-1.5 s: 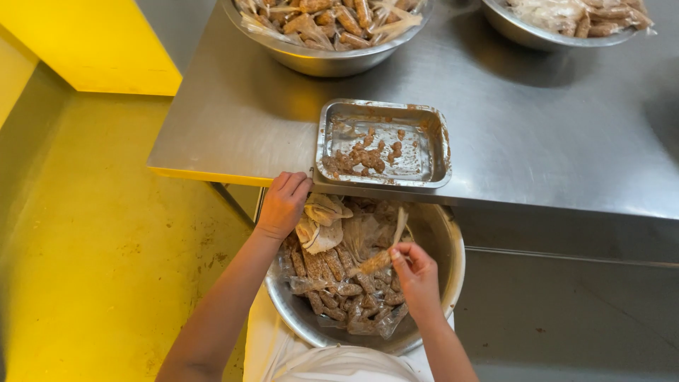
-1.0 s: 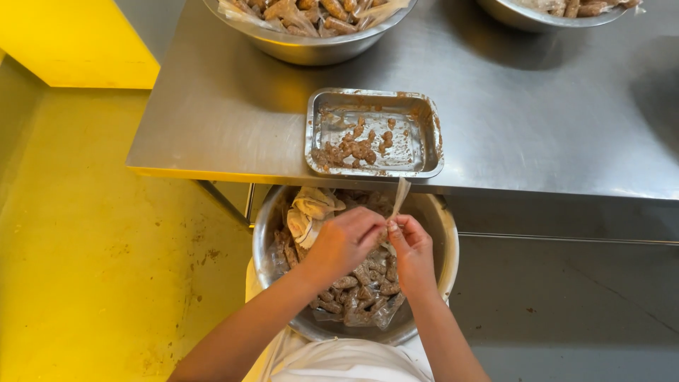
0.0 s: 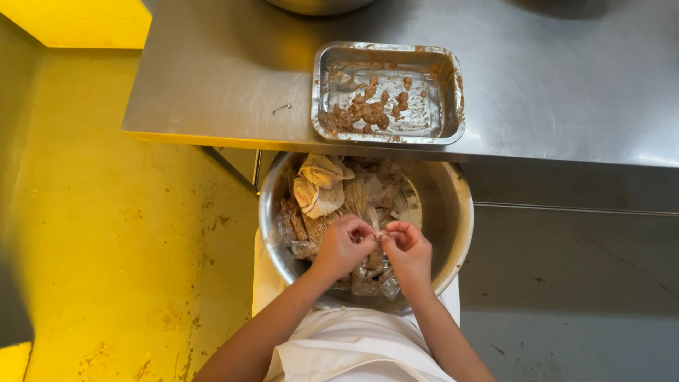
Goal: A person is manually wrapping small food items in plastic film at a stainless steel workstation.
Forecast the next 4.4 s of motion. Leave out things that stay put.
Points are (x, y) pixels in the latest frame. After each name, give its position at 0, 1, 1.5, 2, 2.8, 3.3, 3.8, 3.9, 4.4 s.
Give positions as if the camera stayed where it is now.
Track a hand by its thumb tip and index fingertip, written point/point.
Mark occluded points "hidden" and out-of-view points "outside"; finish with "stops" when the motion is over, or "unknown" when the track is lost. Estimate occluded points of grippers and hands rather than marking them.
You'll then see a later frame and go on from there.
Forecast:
stained white cloth: (320, 186) (329, 179) (381, 235) (366, 228) (384, 235) (384, 235) (384, 235) (384, 235) (342, 213)
plastic-wrapped brown food roll: (378, 240) (378, 251) (385, 242) (386, 229) (395, 223) hidden hidden hidden hidden
left hand: (374, 240)/(373, 237) (339, 209)/(338, 204) (375, 223)/(379, 223) (361, 225)/(367, 203) (394, 238)/(400, 212) (447, 248)/(464, 225) (336, 167)/(369, 140) (307, 166)/(345, 131) (303, 215)/(310, 198)
right hand: (380, 237)/(386, 225) (382, 231)/(374, 231) (381, 237)/(377, 240) (389, 228)/(383, 234) (435, 223)/(411, 216) (485, 235)/(415, 219) (428, 238)/(409, 234) (426, 239)/(409, 237) (402, 243)/(393, 235)

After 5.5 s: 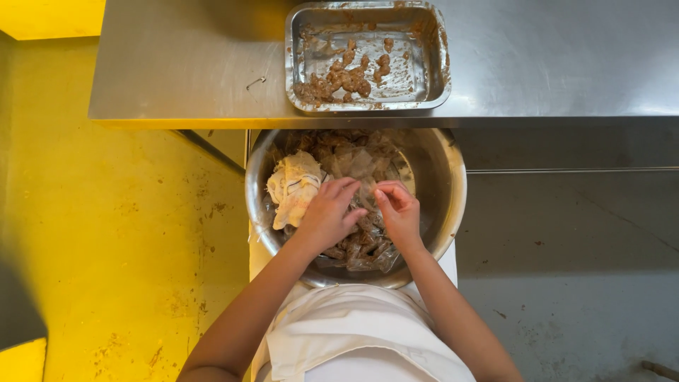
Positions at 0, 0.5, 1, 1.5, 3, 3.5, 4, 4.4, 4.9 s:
plastic-wrapped brown food roll: (368, 198) (370, 217) (375, 216) (389, 218) (340, 235) (380, 190) (399, 187) (379, 202) (371, 205)
left hand: (364, 214)/(360, 187) (363, 154)/(372, 166) (348, 168)/(354, 159) (383, 232)/(379, 224) (324, 151)/(319, 142) (261, 130)/(263, 123) (386, 188)/(388, 192) (275, 85)/(281, 87) (359, 203)/(362, 197)
right hand: (376, 192)/(374, 191) (377, 193)/(368, 193) (377, 202)/(369, 216) (391, 229)/(390, 233) (353, 219)/(352, 219) (406, 179)/(402, 187) (404, 182)/(399, 187) (402, 189)/(397, 190) (381, 205)/(378, 202)

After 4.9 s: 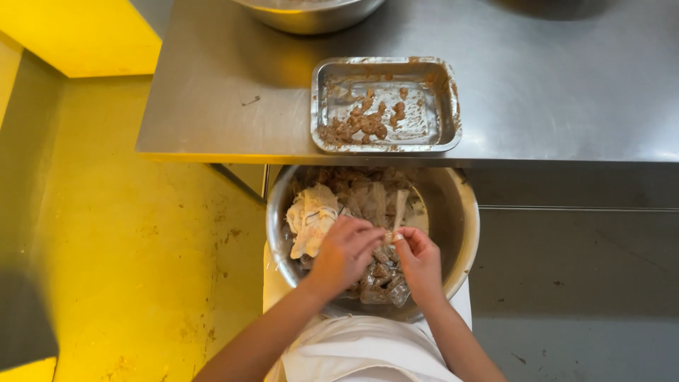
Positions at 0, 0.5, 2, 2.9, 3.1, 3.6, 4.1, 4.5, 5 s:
stained white cloth: (313, 218) (313, 218) (344, 244) (312, 237) stops
plastic-wrapped brown food roll: (388, 237) (378, 258) (367, 249) hidden hidden hidden hidden hidden hidden
plastic-wrapped brown food roll: hidden hidden hidden (375, 235) (380, 245) (386, 237) (482, 238) (425, 229) (376, 222)
left hand: (378, 234)/(380, 229) (374, 259)/(371, 257) (335, 226)/(329, 212) (383, 187)/(394, 196) (359, 165)/(371, 179) (380, 239)/(386, 225) (364, 158)/(366, 152) (315, 191)/(322, 156) (369, 224)/(372, 228)
right hand: (397, 237)/(395, 233) (382, 257)/(388, 249) (371, 246)/(361, 247) (384, 209)/(379, 213) (388, 223)/(380, 226) (383, 231)/(375, 223) (488, 248)/(477, 260) (426, 235)/(423, 238) (389, 207)/(386, 214)

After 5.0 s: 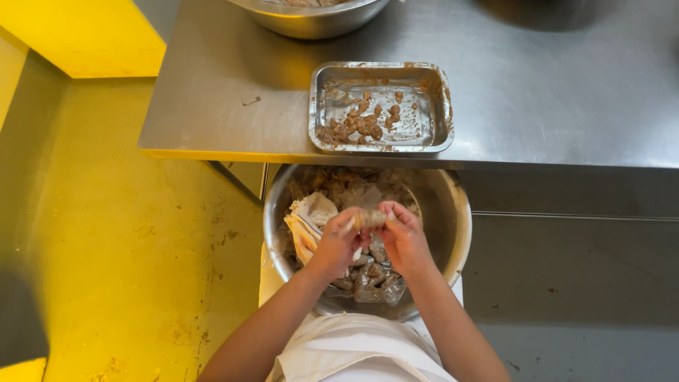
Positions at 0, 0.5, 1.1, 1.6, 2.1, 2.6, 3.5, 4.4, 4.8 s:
plastic-wrapped brown food roll: (370, 219) (363, 246) (371, 209) (386, 212) (374, 229) (375, 249) (372, 273) (369, 227) hidden
left hand: (363, 221)/(366, 224) (282, 131)/(275, 119) (315, 166)/(312, 166) (378, 208)/(387, 205) (345, 189)/(348, 190) (370, 252)/(366, 251) (346, 236)/(348, 230) (362, 248)/(363, 216) (358, 155)/(357, 127)
right hand: (383, 204)/(380, 211) (380, 237)/(377, 235) (391, 205)/(388, 209) (387, 211)/(383, 212) (388, 232)/(387, 227) (377, 247)/(382, 238) (372, 254)/(363, 258) (376, 222)/(367, 215) (373, 224)/(368, 227)

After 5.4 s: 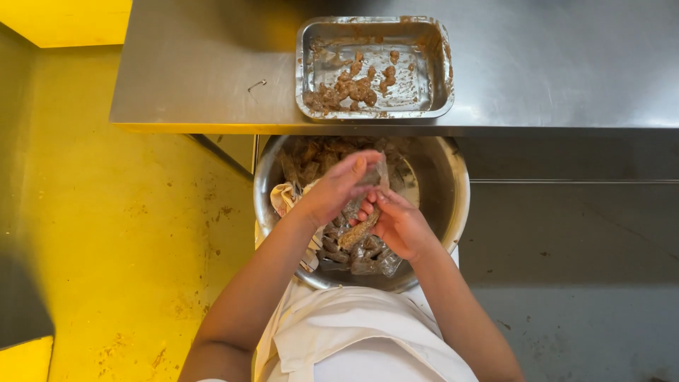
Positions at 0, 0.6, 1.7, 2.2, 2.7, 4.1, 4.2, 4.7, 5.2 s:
plastic-wrapped brown food roll: (359, 229) (373, 223) (427, 202) (379, 178) (394, 195) (376, 190) (377, 189) (373, 200) (368, 223)
left hand: (373, 161)/(381, 162) (333, 159)/(331, 144) (294, 137)/(324, 97) (395, 211)/(398, 229) (383, 197)/(387, 214) (283, 91)/(288, 86) (271, 85)/(275, 73) (367, 205)/(371, 201) (363, 226)/(361, 223)
right hand: (377, 193)/(372, 197) (377, 207)/(370, 214) (434, 207)/(425, 215) (399, 167)/(393, 169) (403, 179)/(400, 180) (399, 190)/(394, 186) (401, 193)/(395, 188) (374, 206)/(372, 204) (370, 223)/(374, 214)

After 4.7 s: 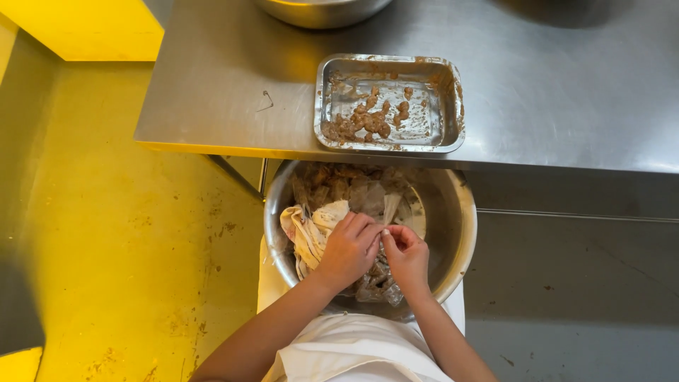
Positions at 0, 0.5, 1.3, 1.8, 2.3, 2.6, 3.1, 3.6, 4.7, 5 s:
stained white cloth: (312, 230) (312, 230) (320, 241) (337, 229) (331, 215) stops
plastic-wrapped brown food roll: (384, 229) (378, 251) (378, 261) (345, 216) (369, 146) hidden hidden hidden hidden hidden
plastic-wrapped brown food roll: hidden hidden hidden hidden hidden hidden (387, 241) (395, 237) (391, 244) (439, 232)
left hand: (379, 234)/(383, 230) (373, 254)/(371, 251) (340, 226)/(339, 217) (325, 182)/(334, 184) (335, 147)/(337, 111) (381, 228)/(389, 212) (376, 238)/(379, 238) (379, 214)/(385, 221) (387, 252)/(385, 246) (400, 209)/(404, 199)
right hand: (385, 234)/(383, 232) (380, 251)/(384, 242) (377, 246)/(369, 248) (351, 223)/(345, 230) (364, 240)/(365, 233) (356, 245)/(364, 243) (381, 257)/(385, 247) (384, 241)/(378, 236) (394, 251)/(389, 259) (451, 247)/(441, 255)

